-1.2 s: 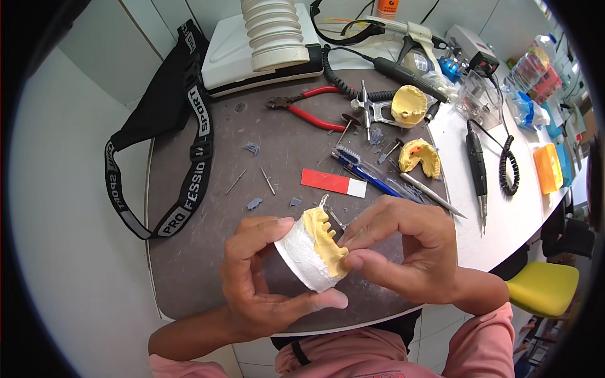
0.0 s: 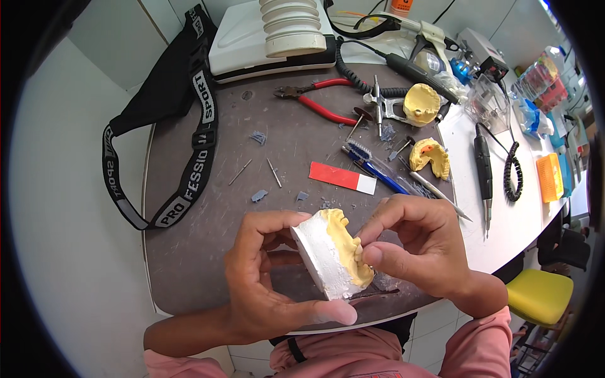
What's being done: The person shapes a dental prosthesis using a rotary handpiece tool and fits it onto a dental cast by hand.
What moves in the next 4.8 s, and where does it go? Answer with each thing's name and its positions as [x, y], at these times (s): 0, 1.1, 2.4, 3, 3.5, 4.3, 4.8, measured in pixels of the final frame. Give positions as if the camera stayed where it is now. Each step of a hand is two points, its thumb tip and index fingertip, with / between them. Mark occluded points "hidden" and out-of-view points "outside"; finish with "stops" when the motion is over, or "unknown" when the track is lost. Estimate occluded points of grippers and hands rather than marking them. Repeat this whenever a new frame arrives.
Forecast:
yellow dental cast with white base on metal articulator: [333, 254] [333, 255] [331, 253] [331, 252] [332, 248] [318, 240] [327, 236]
small tooth-colored dental prosthesis: [358, 253] [361, 254] [358, 252] [359, 252] [359, 249] [306, 234] [310, 231]
left hand: [354, 316]/[302, 218] [354, 318]/[302, 221] [354, 327]/[300, 219] [350, 336]/[297, 222] [349, 307]/[302, 213] [280, 218]/[332, 205] [281, 209]/[286, 197]
right hand: [364, 259]/[363, 242] [365, 262]/[370, 248] [363, 260]/[357, 241] [366, 250]/[358, 237] [366, 259]/[365, 247] [347, 254]/[332, 179] [351, 244]/[340, 190]

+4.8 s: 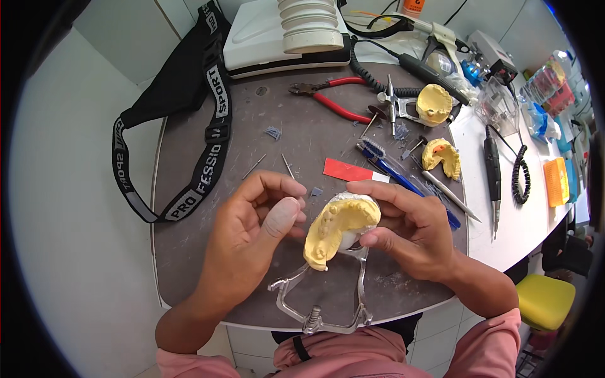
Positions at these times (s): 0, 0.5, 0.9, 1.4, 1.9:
left hand: [295, 203]/[300, 192] [313, 222]/[306, 215] [311, 222]/[303, 219] [305, 221]/[302, 218] [307, 226]/[299, 216]
right hand: [363, 240]/[353, 186] [354, 243]/[347, 201] [350, 254]/[346, 205] stops

